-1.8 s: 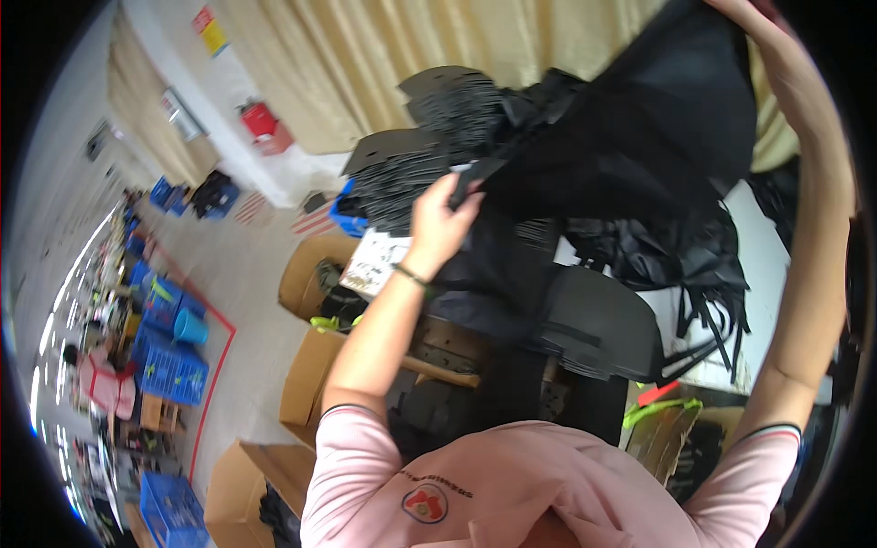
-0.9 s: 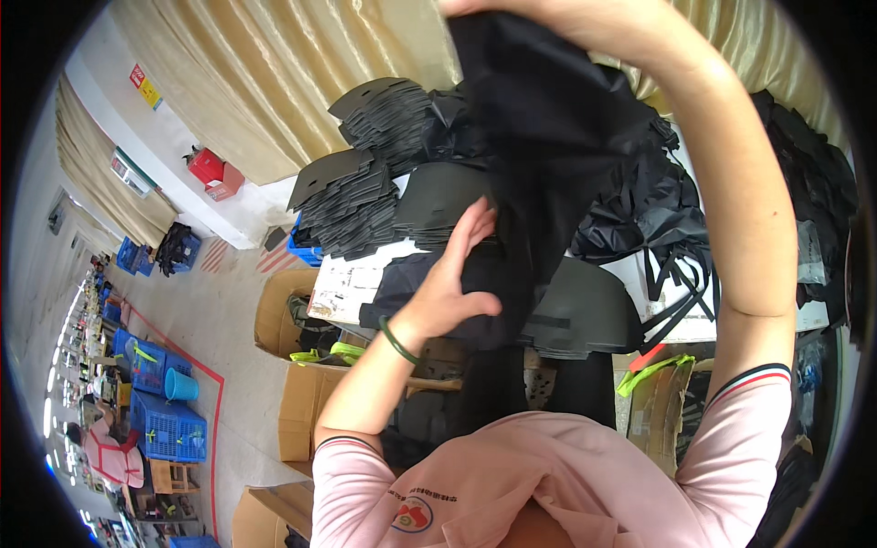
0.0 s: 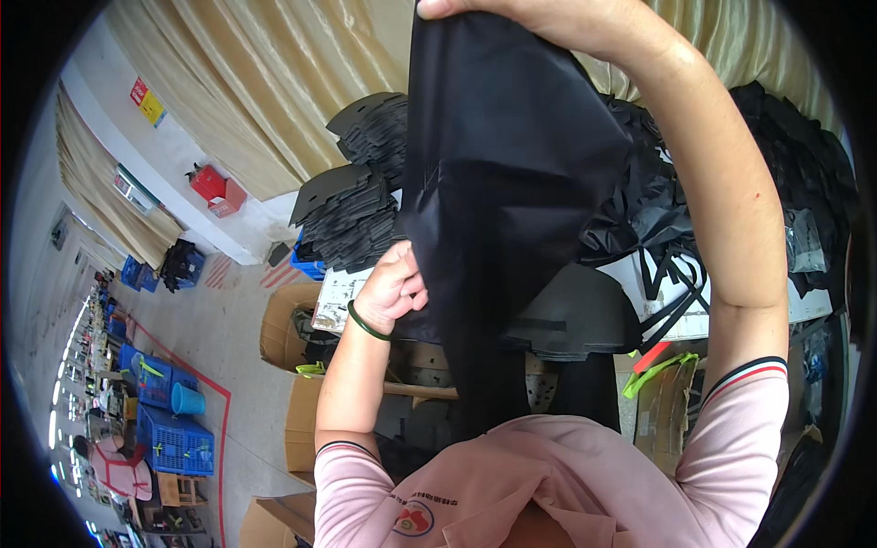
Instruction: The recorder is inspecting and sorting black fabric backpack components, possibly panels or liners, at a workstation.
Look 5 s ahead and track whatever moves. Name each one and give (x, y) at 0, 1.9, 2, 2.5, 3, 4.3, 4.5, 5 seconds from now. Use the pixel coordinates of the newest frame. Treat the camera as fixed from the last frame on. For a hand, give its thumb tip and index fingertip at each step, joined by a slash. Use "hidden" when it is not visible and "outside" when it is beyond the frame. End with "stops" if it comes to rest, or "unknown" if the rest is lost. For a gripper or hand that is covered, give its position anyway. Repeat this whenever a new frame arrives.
black fabric piece: (500, 185) (516, 300) (512, 301) (494, 303) (483, 300) (498, 298) stops
dark gray foam panel: (445, 207) (445, 207) (445, 207) (445, 207) (445, 207) (475, 218) (500, 241) (487, 267)
left hand: (403, 238)/(427, 246) (410, 329)/(418, 320) (409, 330)/(418, 320) (350, 289)/(356, 281) (394, 316)/(398, 308) (445, 264)/(448, 240) (442, 277)/(468, 250) (381, 271)/(376, 246)
right hand: (430, 6)/outside (586, 350)/(583, 308) (573, 362)/(566, 313) (564, 368)/(552, 325) (512, 337)/(500, 311) (462, 255)/(460, 260) (477, 269)/(471, 256) (557, 284)/(552, 273)

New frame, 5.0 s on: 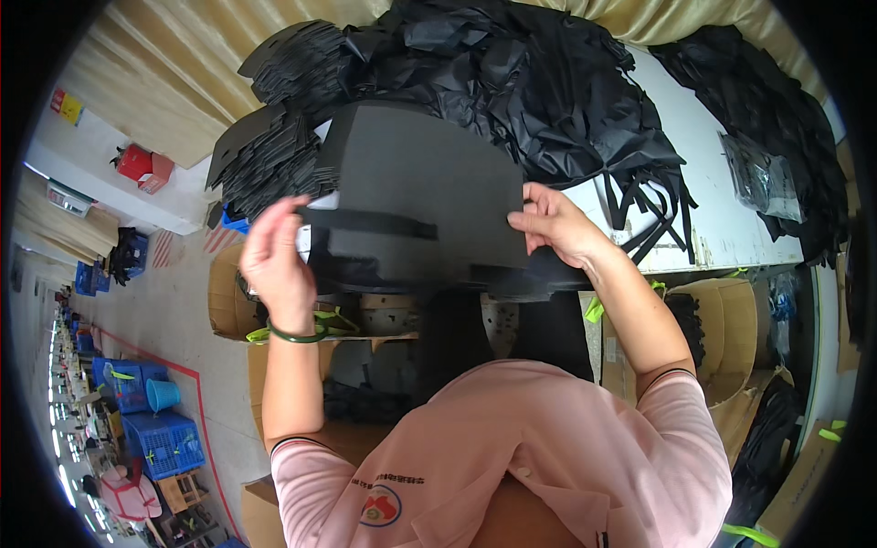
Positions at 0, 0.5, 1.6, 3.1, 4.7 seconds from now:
dark gray foam panel: (428, 199) (515, 234) (518, 243) (532, 246) (532, 246)
black fabric piece: hidden hidden hidden (513, 197) (493, 29)
left hand: (297, 228)/(286, 199) (287, 259)/(283, 256) (506, 308)/(522, 316) (479, 102)/(471, 113) (434, 85)/(461, 75)
right hand: (513, 217)/(506, 203) (570, 245)/(575, 230) (571, 254)/(576, 236) (529, 171)/(488, 108) unknown

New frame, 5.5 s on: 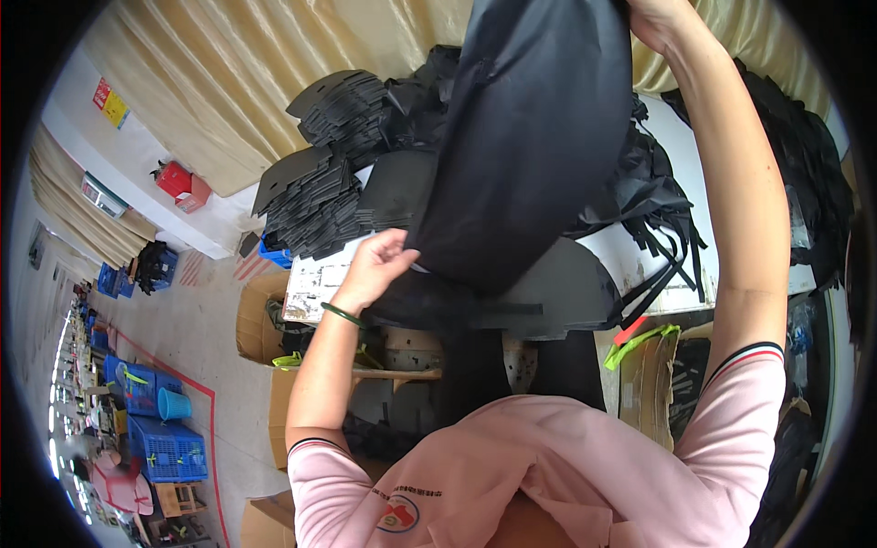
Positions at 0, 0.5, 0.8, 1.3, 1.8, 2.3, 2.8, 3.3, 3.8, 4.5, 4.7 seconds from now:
black fabric piece: (528, 137) (484, 212) (486, 232) (448, 115) (376, 134) (460, 199) (492, 277) (481, 281) (446, 271) stops
dark gray foam panel: (397, 185) (397, 185) (397, 185) (397, 185) (397, 185) (397, 185) (397, 185) (397, 185) (397, 185) (411, 179) (404, 154)
left hand: (418, 252)/(421, 237) (309, 270)/(316, 262) (358, 277)/(367, 271) (408, 255)/(428, 217) (439, 246)/(394, 210) (315, 276)/(323, 260) (370, 313)/(383, 302) (338, 309)/(343, 303) (420, 242)/(425, 221) (391, 219)/(393, 198) (389, 208)/(386, 182)
right hand: outside (601, 199)/(604, 198) (599, 182)/(596, 184) outside outside (600, 214)/(599, 208) (618, 286)/(604, 287) (546, 365)/(524, 311) (444, 255)/(427, 234) (441, 255)/(440, 260) (434, 233)/(434, 236)

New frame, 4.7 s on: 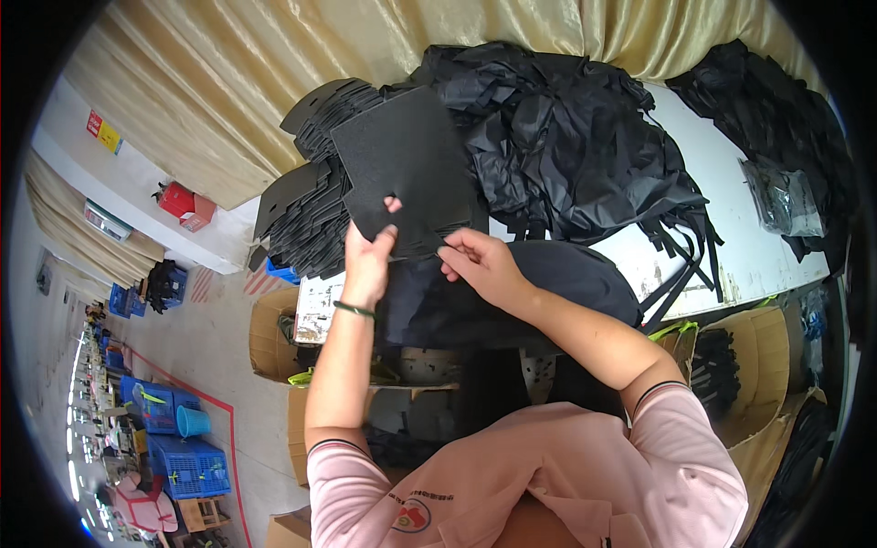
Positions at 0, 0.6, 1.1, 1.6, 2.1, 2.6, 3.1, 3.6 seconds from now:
dark gray foam panel: (404, 171) (467, 224) (535, 293) (561, 296) (552, 298) (557, 301) (563, 295) (563, 295)
left hand: (392, 230)/(387, 201) (392, 273)/(432, 235) (303, 309)/(298, 284) (396, 330)/(411, 331) (526, 327)/(538, 320) (531, 337)/(544, 329) (546, 374)/(565, 323) (551, 368)/(562, 315)
right hand: (442, 256)/(442, 258) (534, 289)/(481, 244) (581, 294)/(586, 283) (600, 290)/(606, 282) (598, 298)/(604, 285) (603, 302)/(610, 284) (620, 213)/(630, 196) (593, 186)/(589, 177)

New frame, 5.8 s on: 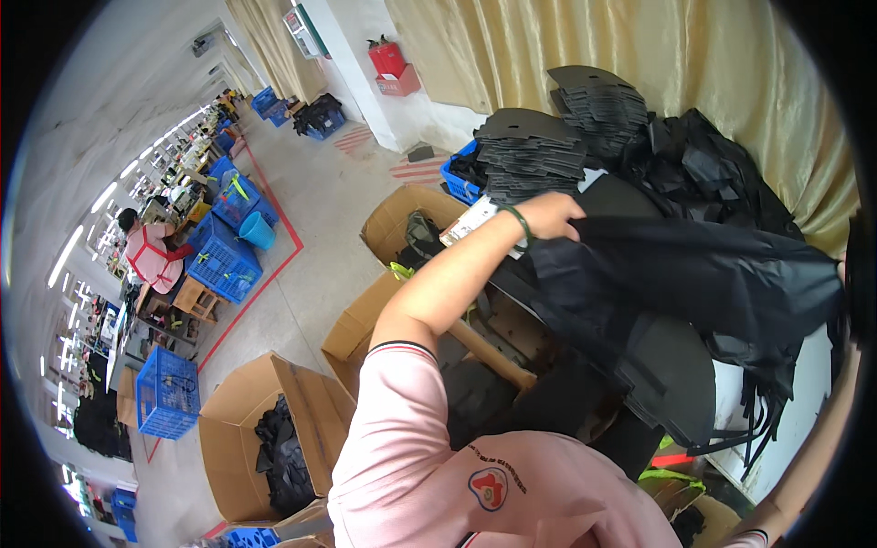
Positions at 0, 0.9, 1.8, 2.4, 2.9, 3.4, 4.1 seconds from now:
black fabric piece: (685, 274) (626, 334) (597, 301) stops
dark gray foam panel: (617, 199) (617, 199) (622, 216) (682, 257) (702, 292) (682, 364) (703, 362)
left hand: (577, 241)/(582, 228) (508, 291)/(531, 279) (594, 241)/(601, 220) (617, 282)/(645, 262) (611, 293)/(645, 252) (472, 225)/(469, 216) (649, 362)/(657, 372)
right hand: (844, 269)/(840, 264) (704, 427)/(704, 410) (614, 308)/(606, 312) (640, 276)/(637, 269) (698, 325)/(698, 303) (688, 391)/(700, 384) (700, 386)/(707, 378)

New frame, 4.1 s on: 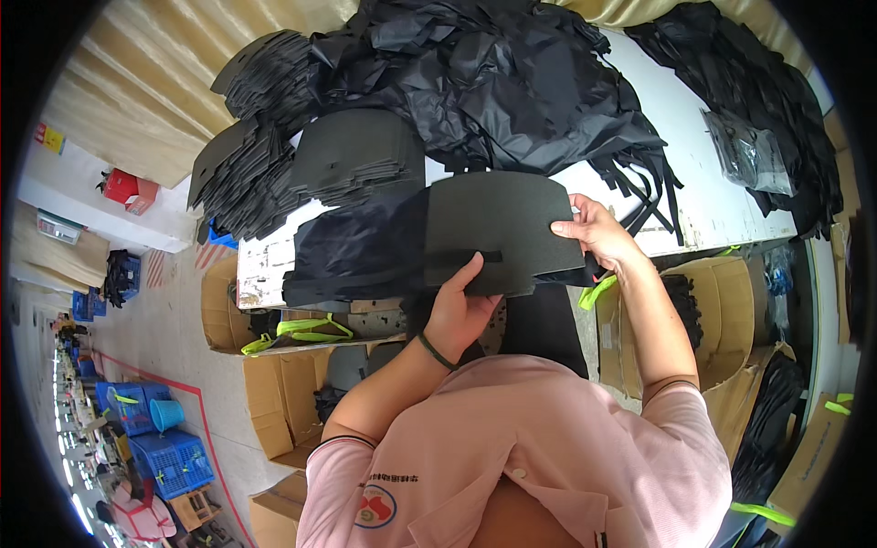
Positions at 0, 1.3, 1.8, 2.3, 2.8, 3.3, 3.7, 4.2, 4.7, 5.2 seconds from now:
dark gray foam panel: (500, 233) (545, 274) (545, 274) (545, 274) (545, 274) (545, 274) (545, 274) (545, 274) hidden hidden
black fabric piece: hidden (535, 109) (517, 104) (489, 143) (480, 235) (489, 203) (491, 137) (418, 203) (429, 238) (403, 248)
left hand: (472, 255)/(493, 252) (497, 319)/(513, 263) (498, 318)/(510, 261) (423, 208)/(416, 169) (428, 209)/(415, 172) (452, 242)/(460, 203) (408, 213)/(378, 212) (289, 262)/(285, 258) (345, 292)/(336, 279) (349, 271)/(342, 245)
right hand: (551, 225)/(555, 209) (545, 146)/(556, 130) (506, 108)/(514, 99) (445, 221)/(441, 209) (451, 210)/(421, 167) (471, 114)/(466, 108) outside (555, 205)/(548, 205) (535, 288)/(521, 247) (487, 274)/(471, 241)

